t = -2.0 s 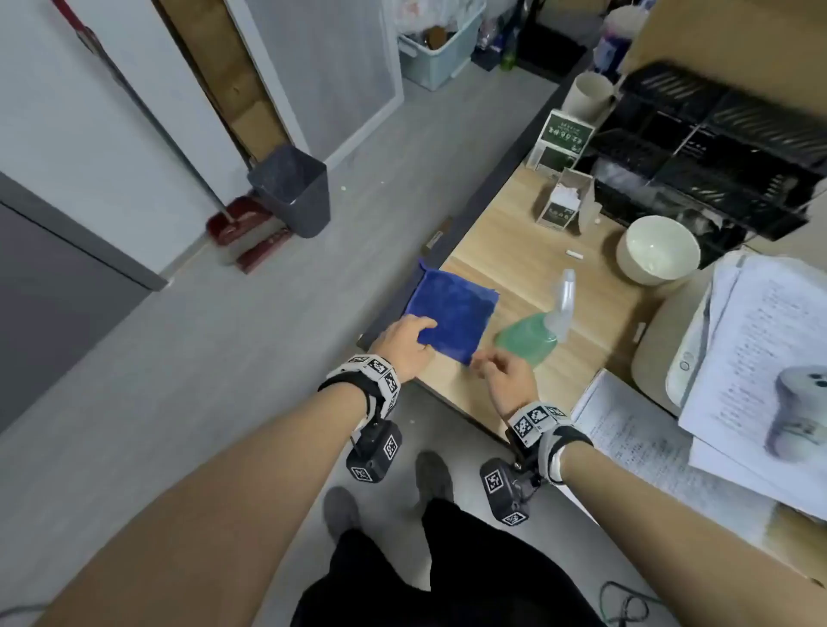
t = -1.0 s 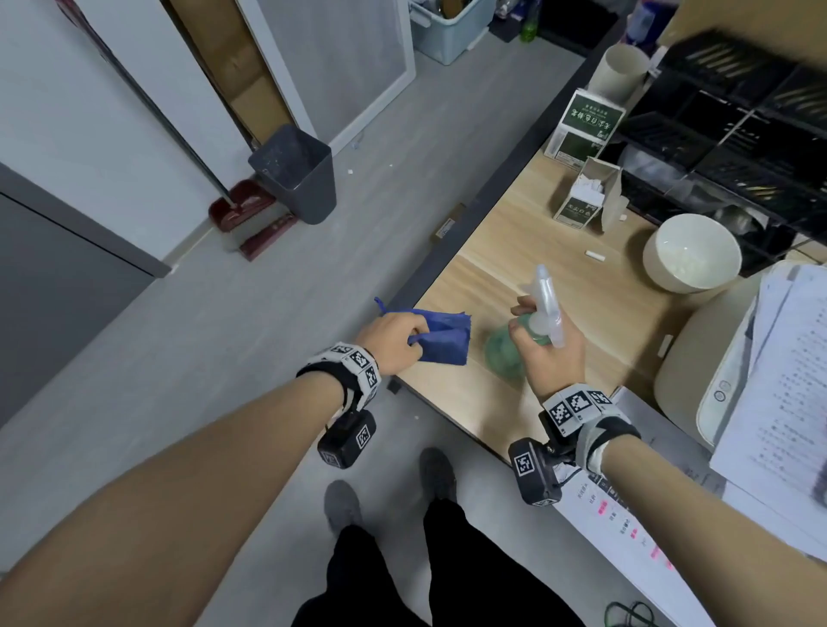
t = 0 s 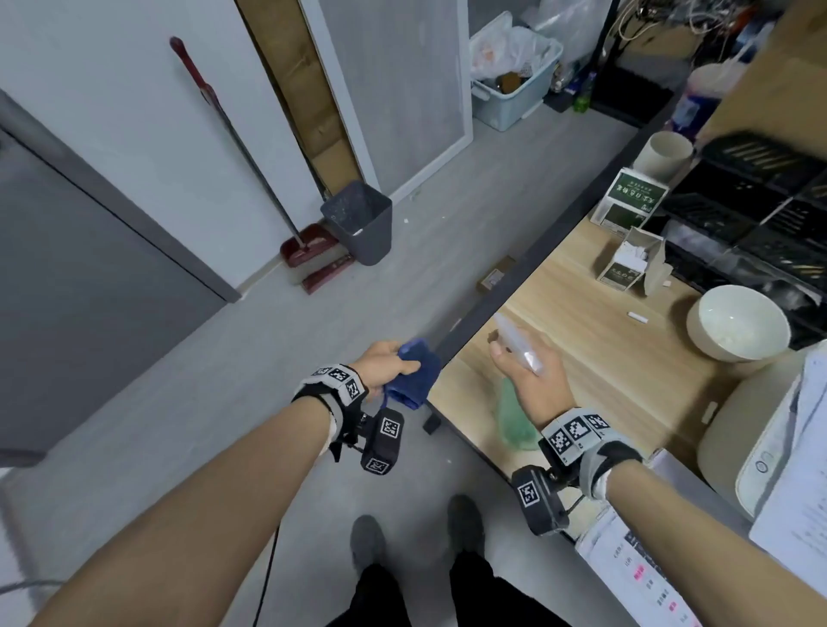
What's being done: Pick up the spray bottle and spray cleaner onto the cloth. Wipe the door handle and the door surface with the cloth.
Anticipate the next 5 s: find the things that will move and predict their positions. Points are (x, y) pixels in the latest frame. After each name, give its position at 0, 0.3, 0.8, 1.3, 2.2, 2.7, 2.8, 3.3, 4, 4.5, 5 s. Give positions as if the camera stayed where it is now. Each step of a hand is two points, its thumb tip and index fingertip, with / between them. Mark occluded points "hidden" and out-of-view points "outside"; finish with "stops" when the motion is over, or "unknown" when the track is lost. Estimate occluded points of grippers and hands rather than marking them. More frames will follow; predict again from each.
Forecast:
blue cloth: (415, 375) (381, 355) (358, 346) (339, 332) (332, 349) (322, 335) (324, 334) (353, 346) (422, 358) (366, 354) (98, 424)
green spray bottle: (518, 398) (462, 414) (436, 417) (431, 421) (431, 389) (437, 400) (440, 401) (482, 370) (528, 342) (551, 325) (551, 325)
left hand: (414, 368)/(419, 361) (373, 356)/(381, 335) (348, 350)/(359, 324) (321, 326)/(331, 306) (311, 323)/(322, 315) (291, 316)/(306, 312) (294, 318)/(308, 315) (331, 326)/(341, 323) (410, 334)/(418, 328) (351, 335)/(363, 319) (79, 395)/(102, 380)
right hand: (490, 344)/(487, 333) (410, 368)/(402, 347) (380, 372)/(368, 350) (360, 388)/(363, 385) (368, 353)/(384, 368) (372, 376)/(387, 387) (374, 376)/(391, 385) (443, 323)/(458, 341) (539, 325)/(547, 317) (447, 288)/(454, 257) (112, 383)/(152, 384)

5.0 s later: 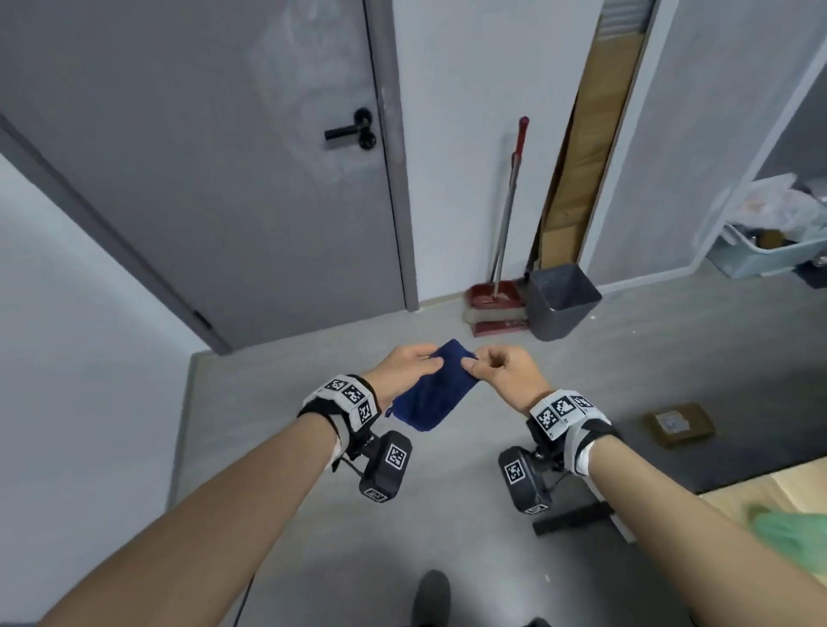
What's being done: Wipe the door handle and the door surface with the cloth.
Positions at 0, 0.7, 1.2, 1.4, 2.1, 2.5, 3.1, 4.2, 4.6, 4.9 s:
blue cloth: (435, 388) (351, 248) (350, 168) (343, 124) (381, 95) (358, 124) (358, 122) (364, 114) (355, 110) (374, 114)
left hand: (440, 360)/(446, 355) (348, 241)/(351, 242) (341, 152)/(341, 146) (330, 116)/(328, 115) (333, 125)/(335, 124) (324, 135)/(330, 135) (333, 133)/(339, 132) (341, 138)/(337, 132) stops
right hand: (462, 364)/(487, 380) (384, 254)/(394, 232) (354, 169)/(362, 170) (349, 122)/(357, 126) (384, 104)/(378, 102) (375, 142)/(354, 124) (372, 138)/(361, 118) (349, 125)/(352, 125) (359, 125)/(360, 110) (365, 123)/(376, 118)

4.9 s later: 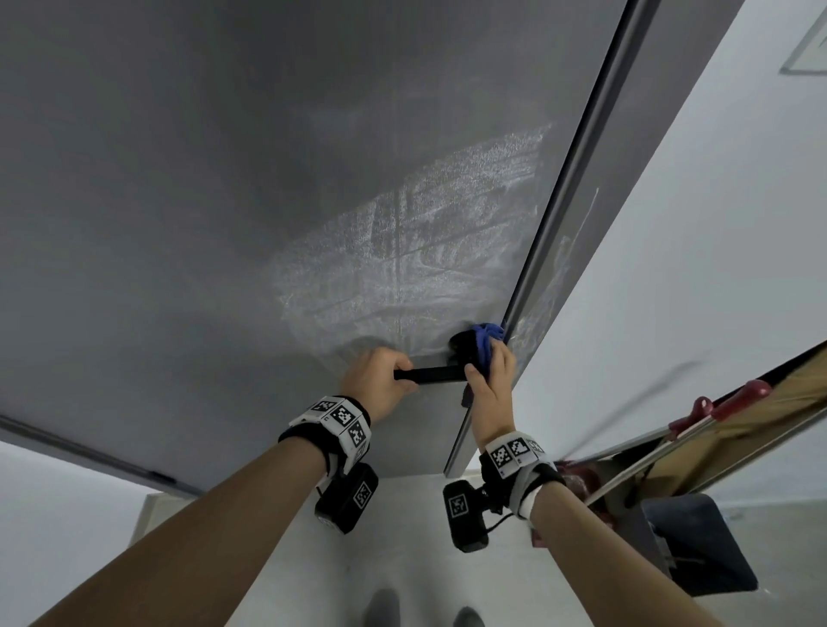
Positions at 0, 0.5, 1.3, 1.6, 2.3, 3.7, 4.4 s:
blue cloth: (485, 344) (442, 378) (392, 401) (398, 415) (413, 366) (522, 207) (520, 232)
left hand: (415, 381)/(414, 375) (415, 384)/(416, 381) (366, 393)/(391, 368) (346, 389)/(376, 371) (342, 343)/(368, 322) (277, 208)/(287, 74) (289, 225)/(298, 86)
right hand: (466, 365)/(484, 342) (479, 359)/(468, 356) (405, 395)/(400, 382) (417, 404)/(414, 395) (429, 359)/(427, 355) (480, 256)/(519, 208) (492, 278)/(521, 228)

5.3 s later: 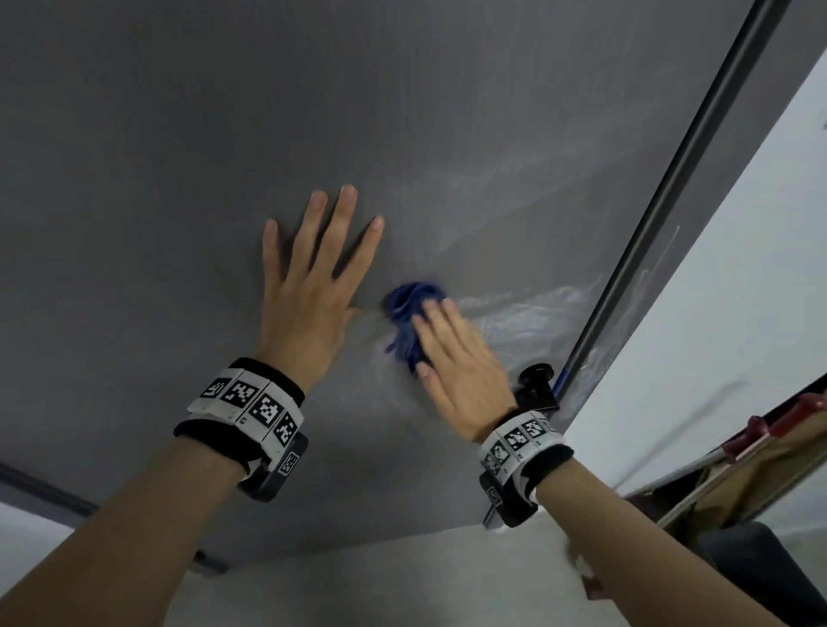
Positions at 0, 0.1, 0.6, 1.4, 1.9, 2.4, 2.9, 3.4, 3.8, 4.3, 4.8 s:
blue cloth: (411, 318) (484, 306) (524, 311) (603, 273) (570, 330) (432, 350) (387, 340) (429, 366) (554, 348) (435, 386) (565, 370)
left hand: (345, 316)/(366, 217) (352, 318)/(369, 220) (377, 325)/(389, 230) (432, 298)/(422, 236) (411, 346)/(399, 304) (344, 376)/(364, 323) (307, 374)/(317, 329) (340, 389)/(340, 345) (389, 384)/(383, 346) (400, 380)/(402, 340) (423, 370)/(426, 331)
right hand: (423, 361)/(422, 312) (477, 345)/(493, 300) (482, 356)/(518, 314) (574, 324)/(597, 274) (544, 357)/(568, 304) (401, 394)/(417, 344) (377, 382)/(386, 333) (396, 404)/(426, 361) (528, 372)/(547, 335) (432, 426)/(440, 376) (551, 398)/(549, 359)

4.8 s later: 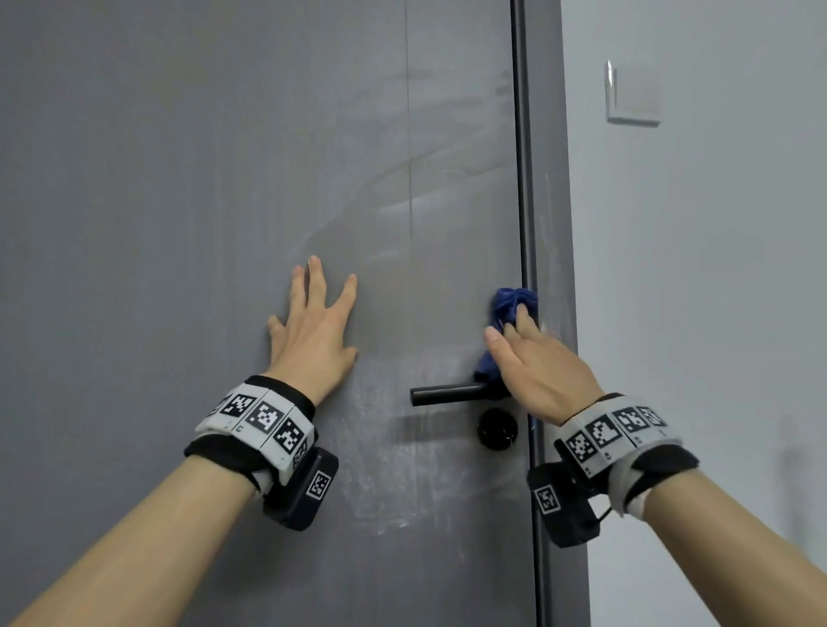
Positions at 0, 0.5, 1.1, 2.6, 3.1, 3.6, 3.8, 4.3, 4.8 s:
blue cloth: (508, 319) (326, 355) (455, 353) (451, 429) (360, 503) (463, 496) (398, 526) (518, 449) (423, 449)
left hand: (351, 346)/(349, 273) (272, 393)/(260, 300) (322, 408)/(309, 308) (327, 464)/(304, 366) (330, 462)/(304, 392) (352, 485)/(325, 419) (357, 490)/(330, 423) (376, 488)/(357, 417) (362, 484)/(361, 419)
right hand: (494, 331)/(499, 343) (285, 423)/(329, 360) (413, 417)/(448, 365) (444, 480)/(456, 431) (350, 580)/(363, 513) (430, 565)/(454, 503) (388, 608)/(401, 538) (491, 506)/(516, 457) (418, 513)/(428, 456)

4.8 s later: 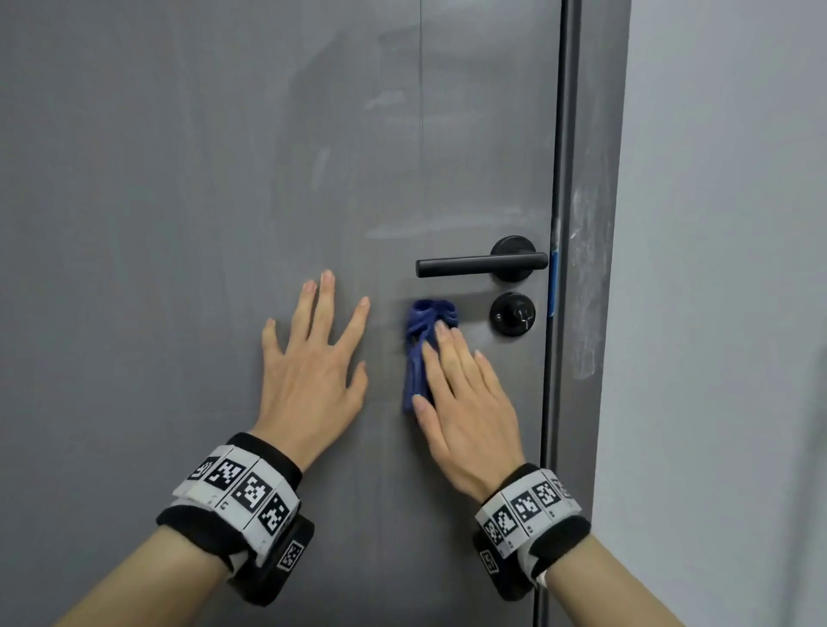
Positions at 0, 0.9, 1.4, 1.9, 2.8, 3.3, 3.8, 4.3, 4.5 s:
blue cloth: (428, 334) (588, 259) (535, 337) (530, 184) (442, 119) (625, 70) (581, 205) (571, 267) (566, 180)
left hand: (361, 366)/(360, 299) (466, 274)/(465, 264) (472, 273)/(470, 270) (410, 233)/(408, 223) (319, 192)/(299, 127) (531, 241)/(500, 270) (537, 243)/(502, 273) stops
right hand: (421, 395)/(433, 342) (569, 320)/(587, 271) (536, 385)/(537, 321) (494, 207)/(508, 208) (439, 153)/(446, 145) (629, 107)/(648, 56) (591, 261)/(588, 209) (580, 320)/(574, 272) (579, 231)/(576, 183)

